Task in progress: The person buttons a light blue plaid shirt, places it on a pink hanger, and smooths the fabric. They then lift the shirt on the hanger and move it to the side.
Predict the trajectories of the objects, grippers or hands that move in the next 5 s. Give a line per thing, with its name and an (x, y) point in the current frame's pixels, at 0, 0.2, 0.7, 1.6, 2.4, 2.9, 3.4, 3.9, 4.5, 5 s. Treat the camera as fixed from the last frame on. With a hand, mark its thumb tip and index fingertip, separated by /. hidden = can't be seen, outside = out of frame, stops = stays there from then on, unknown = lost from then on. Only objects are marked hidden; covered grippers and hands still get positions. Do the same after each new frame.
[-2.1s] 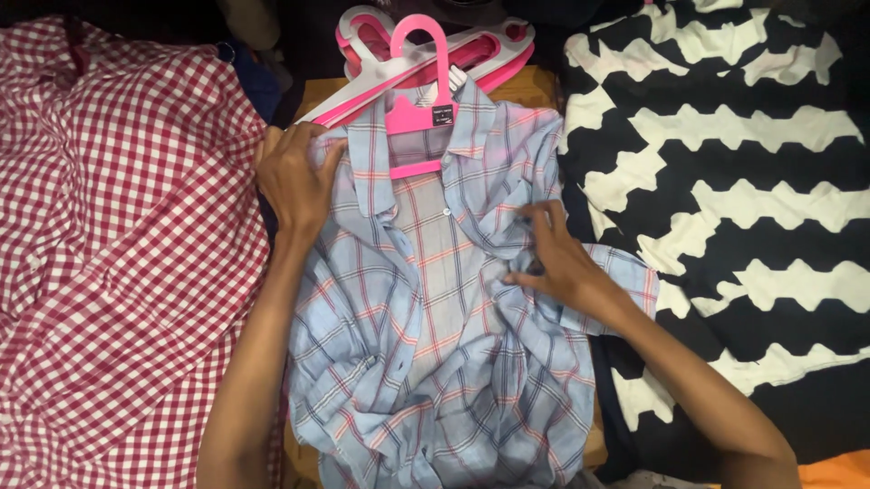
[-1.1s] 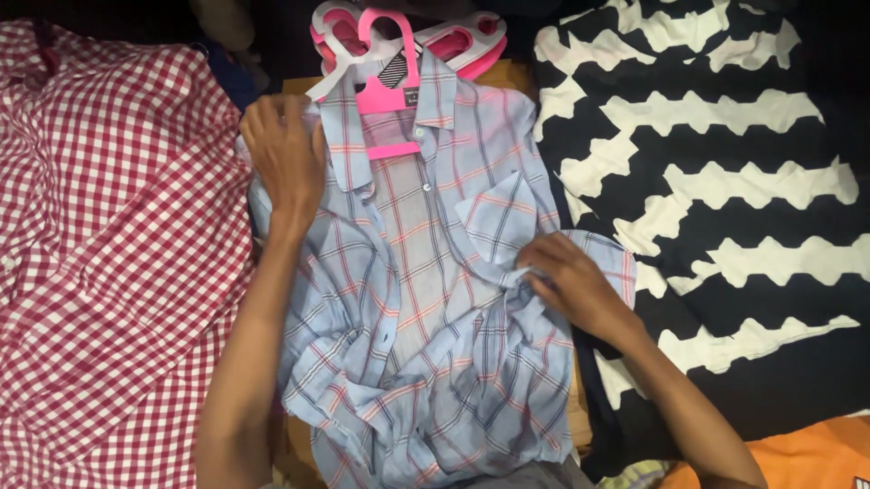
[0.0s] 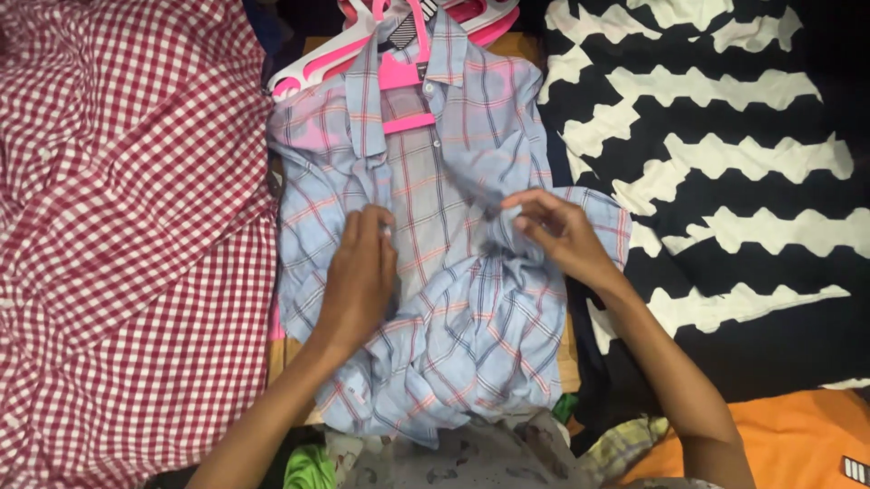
light blue plaid shirt: (424, 234) (425, 240) (430, 240) (423, 215) (425, 226) (424, 219) stops
left hand: (387, 245)/(391, 225) (394, 256)/(400, 242) (394, 170)/(406, 150) (377, 67)/(378, 52) (421, 206)/(410, 195) (411, 190)/(400, 190) (411, 191)/(401, 189) (406, 177)/(405, 174) (426, 192)/(419, 170) (424, 190)/(417, 175)
right hand: (516, 226)/(504, 211) (526, 233)/(509, 227) (461, 169)/(461, 154) (435, 71)/(425, 61) (441, 201)/(436, 186) (447, 181)/(446, 172) (441, 183)/(443, 175) (442, 183)/(439, 168) (433, 196)/(432, 184) (434, 195)/(435, 185)

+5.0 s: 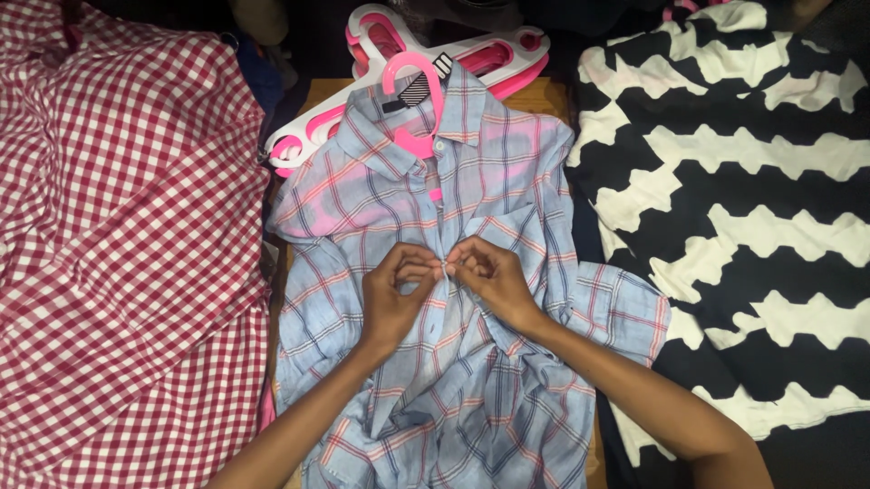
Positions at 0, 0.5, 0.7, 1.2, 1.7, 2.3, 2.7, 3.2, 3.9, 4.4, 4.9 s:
left hand: (438, 272)/(431, 255) (447, 278)/(440, 262) (443, 275)/(439, 262) (439, 271)/(434, 262) (437, 273)/(435, 258) (412, 333)/(430, 317) (423, 316)/(426, 313) (458, 317)/(445, 318) (429, 270)/(435, 247) (433, 271)/(435, 243) (446, 302)/(429, 292)
right hand: (449, 268)/(449, 257) (447, 272)/(446, 257) (450, 270)/(449, 258) (449, 268)/(453, 255) (455, 253)/(443, 224) (473, 277)/(467, 273) (471, 302)/(469, 290) (467, 319)/(478, 314) (453, 274)/(441, 252) (457, 265)/(443, 227) (458, 269)/(448, 235)

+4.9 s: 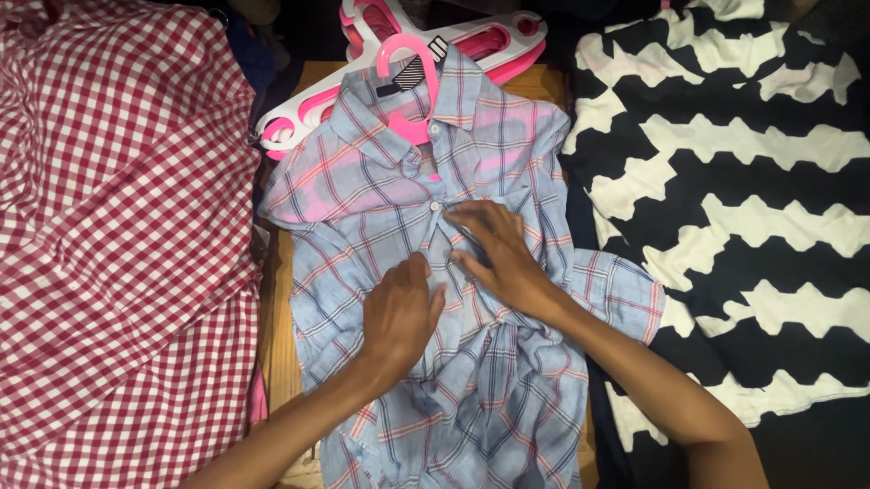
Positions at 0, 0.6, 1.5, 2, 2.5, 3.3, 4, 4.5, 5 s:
left hand: (442, 290)/(425, 279) (420, 274)/(412, 271) (442, 274)/(440, 268) (443, 273)/(445, 266) (448, 280)/(443, 267) (443, 265)/(440, 256) (437, 309)/(425, 282) (449, 297)/(433, 277) (431, 288)/(419, 286)
right hand: (454, 256)/(445, 222) (467, 276)/(469, 265) (454, 270)/(449, 261) (454, 269)/(451, 262) (451, 270)/(448, 262) (451, 256)/(444, 255) (468, 247)/(447, 210) (466, 298)/(467, 277) (478, 275)/(481, 269)

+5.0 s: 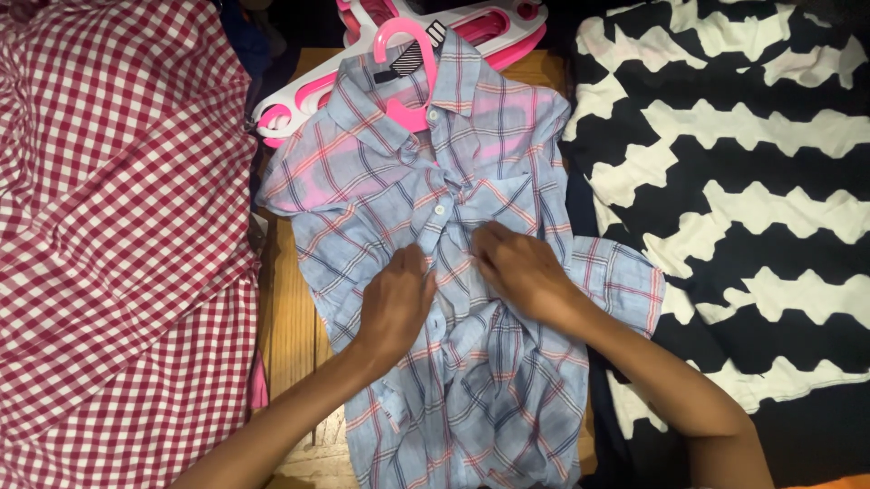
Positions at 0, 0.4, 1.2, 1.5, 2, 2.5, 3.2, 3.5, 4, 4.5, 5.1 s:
left hand: (431, 277)/(419, 274) (431, 291)/(427, 278) (447, 280)/(443, 274) (444, 279)/(440, 264) (442, 269)/(442, 260) (451, 274)/(445, 260) (446, 270)/(445, 259) (449, 266)/(446, 251) (419, 308)/(434, 300) (420, 347)/(394, 313) (402, 406)/(407, 409)
right hand: (479, 263)/(481, 258) (485, 267)/(497, 266) (459, 264)/(452, 261) (456, 267)/(453, 255) (455, 265)/(452, 258) (450, 268)/(451, 262) (460, 262)/(457, 259) (459, 256)/(456, 256) (463, 258)/(442, 208) (488, 285)/(490, 240) (546, 373)/(541, 331)

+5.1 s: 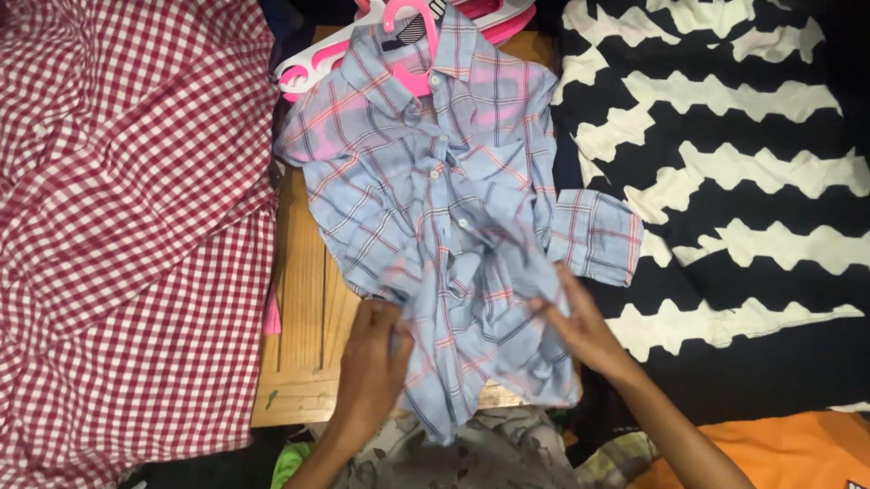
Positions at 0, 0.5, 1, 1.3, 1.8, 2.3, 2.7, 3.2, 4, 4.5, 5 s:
light blue plaid shirt: (442, 221) (441, 237) (442, 228) (440, 222) (439, 207) (437, 213) (438, 212) (438, 212) (437, 212) (438, 211) (440, 203)
left hand: (401, 329)/(406, 335) (363, 334)/(350, 326) (440, 288)/(448, 286) (427, 291)/(442, 283) (431, 262)/(437, 266) (444, 256)/(450, 259) (445, 262)/(450, 261) (452, 261)/(450, 262) (451, 258)/(450, 256) (450, 257)/(451, 251) (417, 279)/(410, 244)
right hand: (533, 300)/(529, 268) (556, 314)/(554, 277) (464, 288)/(466, 274) (459, 281)/(468, 274) (462, 264)/(458, 263) (458, 272)/(455, 262) (457, 271)/(455, 261) (455, 276)/(452, 268) (459, 275)/(454, 267) (465, 259)/(464, 248) (472, 229)/(448, 209)

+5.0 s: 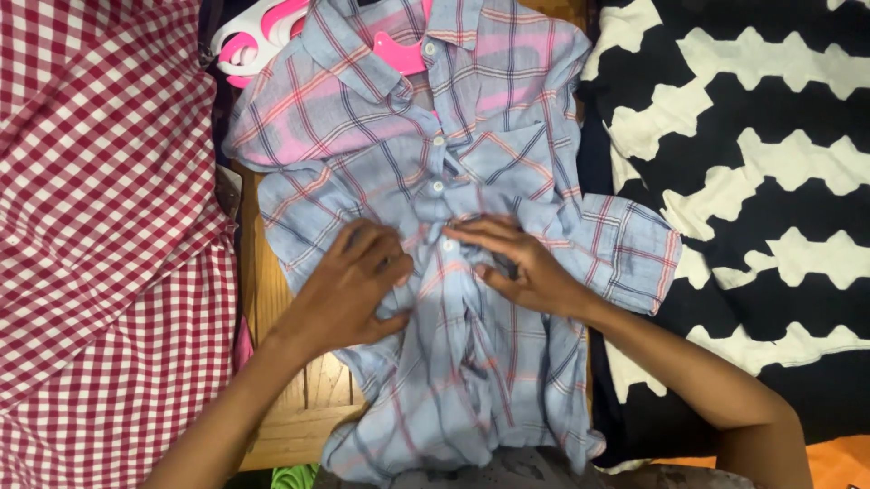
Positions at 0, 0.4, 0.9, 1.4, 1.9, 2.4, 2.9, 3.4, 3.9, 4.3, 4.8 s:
left hand: (412, 313)/(401, 272) (323, 245)/(330, 233) (471, 335)/(469, 327) (455, 299)/(460, 295) (432, 312)/(446, 287) (432, 295)/(427, 313) (439, 303)/(445, 284) (356, 310)/(356, 305) (304, 308)/(316, 294) (323, 338)/(330, 333) (318, 426)/(360, 351)
right hand: (477, 263)/(448, 236) (491, 267)/(461, 212) (460, 284)/(473, 237) (479, 325)/(480, 302) (466, 353)/(463, 266) (478, 327)/(483, 292) (504, 277)/(480, 249) (554, 265)/(571, 223) (608, 278)/(625, 257) (632, 302)/(587, 299) (537, 371)/(517, 341)

